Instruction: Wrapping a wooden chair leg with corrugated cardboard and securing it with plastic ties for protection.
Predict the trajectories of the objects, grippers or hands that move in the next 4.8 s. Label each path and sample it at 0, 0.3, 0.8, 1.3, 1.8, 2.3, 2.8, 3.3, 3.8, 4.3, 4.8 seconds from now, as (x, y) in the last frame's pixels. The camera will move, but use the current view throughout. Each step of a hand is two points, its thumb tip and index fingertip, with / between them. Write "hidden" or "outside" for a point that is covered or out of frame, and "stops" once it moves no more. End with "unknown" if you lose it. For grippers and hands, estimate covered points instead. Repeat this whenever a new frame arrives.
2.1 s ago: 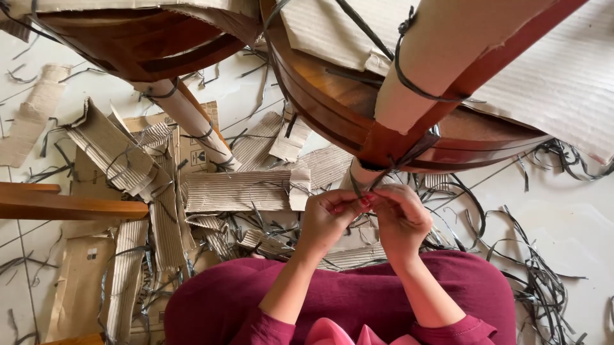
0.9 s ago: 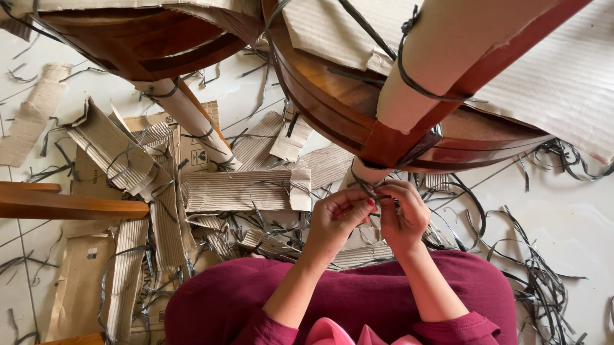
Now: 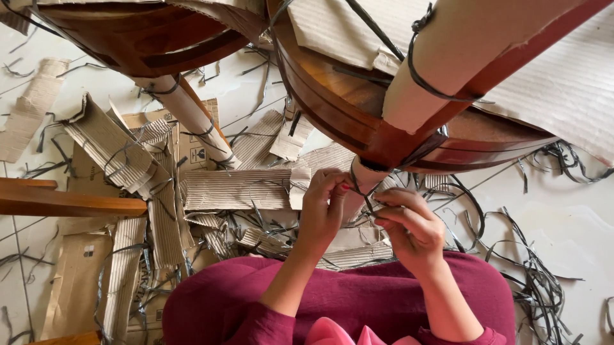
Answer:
black plastic tie: (366, 196) (358, 186) (369, 176) (373, 176) (379, 190) (374, 184) (376, 191) (377, 188) (371, 189) (374, 184) (376, 187)
left hand: (346, 181)/(355, 186) (336, 172)/(346, 178) (329, 165)/(342, 168) (356, 178)/(355, 174) (375, 186)/(372, 179) (373, 196)/(375, 181) (366, 196)/(373, 188) (371, 190)/(364, 179) (371, 186)/(359, 178) (375, 192)/(368, 180) (372, 196)/(364, 186)
right hand: (375, 211)/(375, 216) (367, 214)/(362, 223) (395, 194)/(397, 206) (389, 193)/(391, 203) (397, 209)/(395, 221) (373, 245)/(372, 250) (383, 201)/(387, 196) (379, 196)/(379, 204) (381, 201)/(370, 201) (376, 186)/(380, 193) (384, 192)/(381, 190)

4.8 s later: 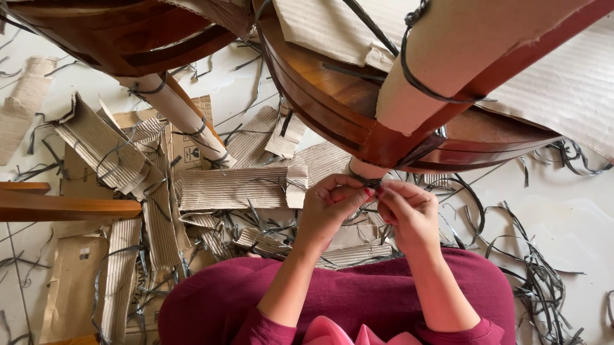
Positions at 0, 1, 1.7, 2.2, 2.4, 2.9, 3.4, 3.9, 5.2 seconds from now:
black plastic tie: (372, 184) (371, 183) (372, 179) (353, 180) stops
black plastic tie: hidden hidden hidden (292, 242) (292, 242) (264, 229) (257, 220) (304, 235) (348, 226)
left hand: (368, 193)/(361, 183) (363, 183)/(361, 185) (349, 175)/(351, 177) (281, 243)/(280, 232) (270, 240)/(271, 229) (231, 228)/(240, 218) (233, 232)/(243, 225) (273, 239)/(278, 249) (306, 228)/(306, 242)
right hand: (381, 189)/(378, 187) (385, 191)/(385, 187) (408, 170)/(409, 192) (377, 256)/(373, 241) (328, 243)/(326, 234) (278, 238)/(280, 229) (257, 221)/(268, 215) (323, 240)/(318, 245) (391, 229)/(388, 229)

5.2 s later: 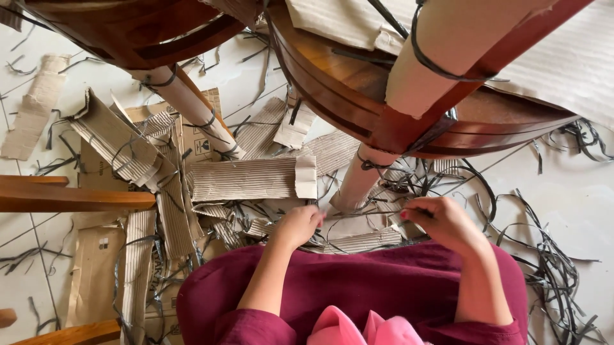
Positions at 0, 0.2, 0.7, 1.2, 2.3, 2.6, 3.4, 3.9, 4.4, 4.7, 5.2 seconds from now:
black plastic tie: (363, 214) (365, 216) (367, 213) (365, 208) (362, 187) (366, 188) (361, 189) (354, 187) (354, 191) (347, 187) (355, 186)
left hand: (320, 215)/(319, 229) (311, 233)/(300, 234) (316, 235)/(301, 226) (322, 219)/(314, 204) (337, 177)/(335, 187) (347, 187)/(342, 193) (362, 195)/(369, 189) (350, 176)/(350, 167) (330, 183)/(338, 180) (319, 177)/(319, 173) (323, 168)/(329, 167)
right hand: (407, 215)/(404, 216) (429, 212)/(424, 212) (421, 199)/(419, 195) (411, 190)/(411, 187) (384, 182)/(397, 192) (388, 184)/(389, 184) (369, 194)/(361, 182) (361, 194)/(355, 192) (365, 198)/(362, 198) (357, 207)/(355, 212) (386, 206)/(384, 211)

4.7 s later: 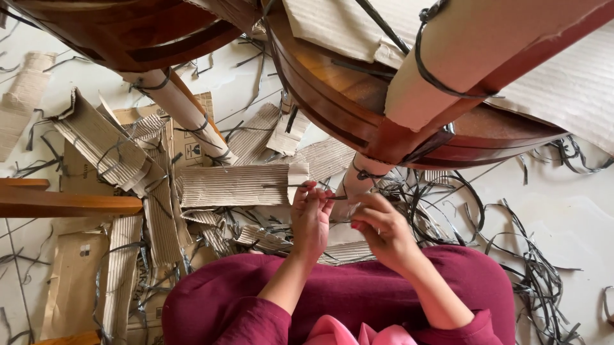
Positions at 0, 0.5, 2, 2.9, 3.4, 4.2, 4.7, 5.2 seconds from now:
black plastic tie: (342, 197) (350, 196) (364, 196) (364, 204) (361, 199) stops
left hand: (314, 187)/(314, 183) (317, 178)/(323, 178) (364, 201)/(358, 193) (365, 198)/(360, 193) (364, 203)/(357, 195) (362, 204)/(355, 195) (355, 201)/(356, 193) (358, 199)/(355, 193)
right hand: (352, 218)/(350, 224) (381, 218)/(378, 223) (372, 189)/(381, 197) (379, 210)/(373, 203) (371, 198)/(366, 195) (370, 196)/(364, 196) stops

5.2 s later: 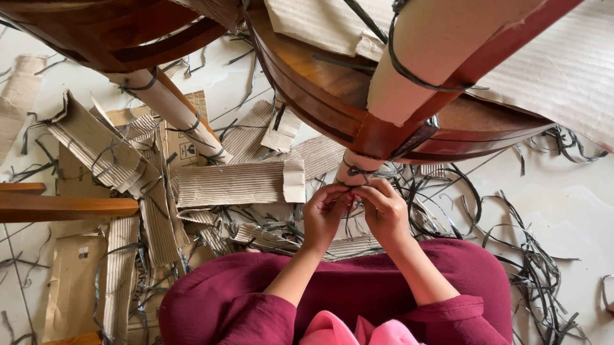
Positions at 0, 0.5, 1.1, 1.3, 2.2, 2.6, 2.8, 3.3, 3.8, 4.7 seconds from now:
left hand: (349, 195)/(347, 188) (350, 198)/(349, 191) (349, 195)/(345, 191) (349, 196)/(343, 192) (332, 191)/(330, 187) (324, 252)/(327, 249) (324, 247)/(323, 244) (306, 238)/(308, 217) (303, 238)/(302, 247) (316, 256)/(317, 244)
right hand: (364, 190)/(351, 192) (362, 190)/(351, 194) (356, 205)/(362, 207) (345, 208)/(340, 210) (378, 190)/(371, 199) (342, 238)/(341, 228) (334, 235)/(331, 224) (347, 242)/(349, 243) (334, 228)/(332, 221) (329, 223)/(327, 214)

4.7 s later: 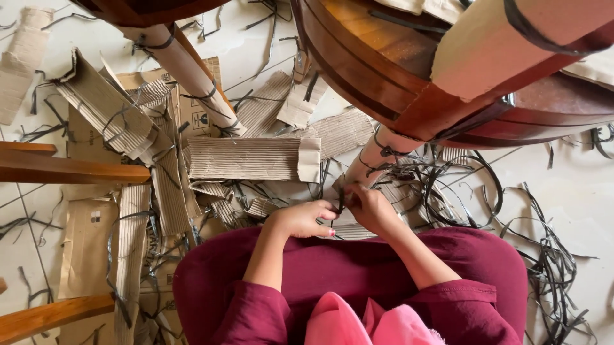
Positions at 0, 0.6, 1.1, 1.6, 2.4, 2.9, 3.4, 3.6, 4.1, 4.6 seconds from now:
black plastic tie: (341, 201) (350, 206) (357, 198) (362, 190) (355, 198) (355, 199) (358, 198) (362, 196) (358, 195) (362, 192)
left hand: (333, 234)/(333, 222) (341, 236)/(345, 226) (328, 216)/(324, 206) (329, 213)/(321, 201) (333, 177)/(328, 142) (337, 182)/(340, 174) (345, 204)/(346, 206) (352, 202)/(356, 201) (354, 204)/(360, 195) (357, 197)/(366, 196)
right hand: (346, 202)/(345, 192) (353, 204)/(352, 205) (394, 196)/(391, 194) (426, 175)/(420, 182) (393, 175)/(389, 168) (383, 175)/(383, 182) (372, 202)/(369, 199) (371, 208)/(370, 210) (358, 210)/(360, 210) (360, 203)/(364, 203)

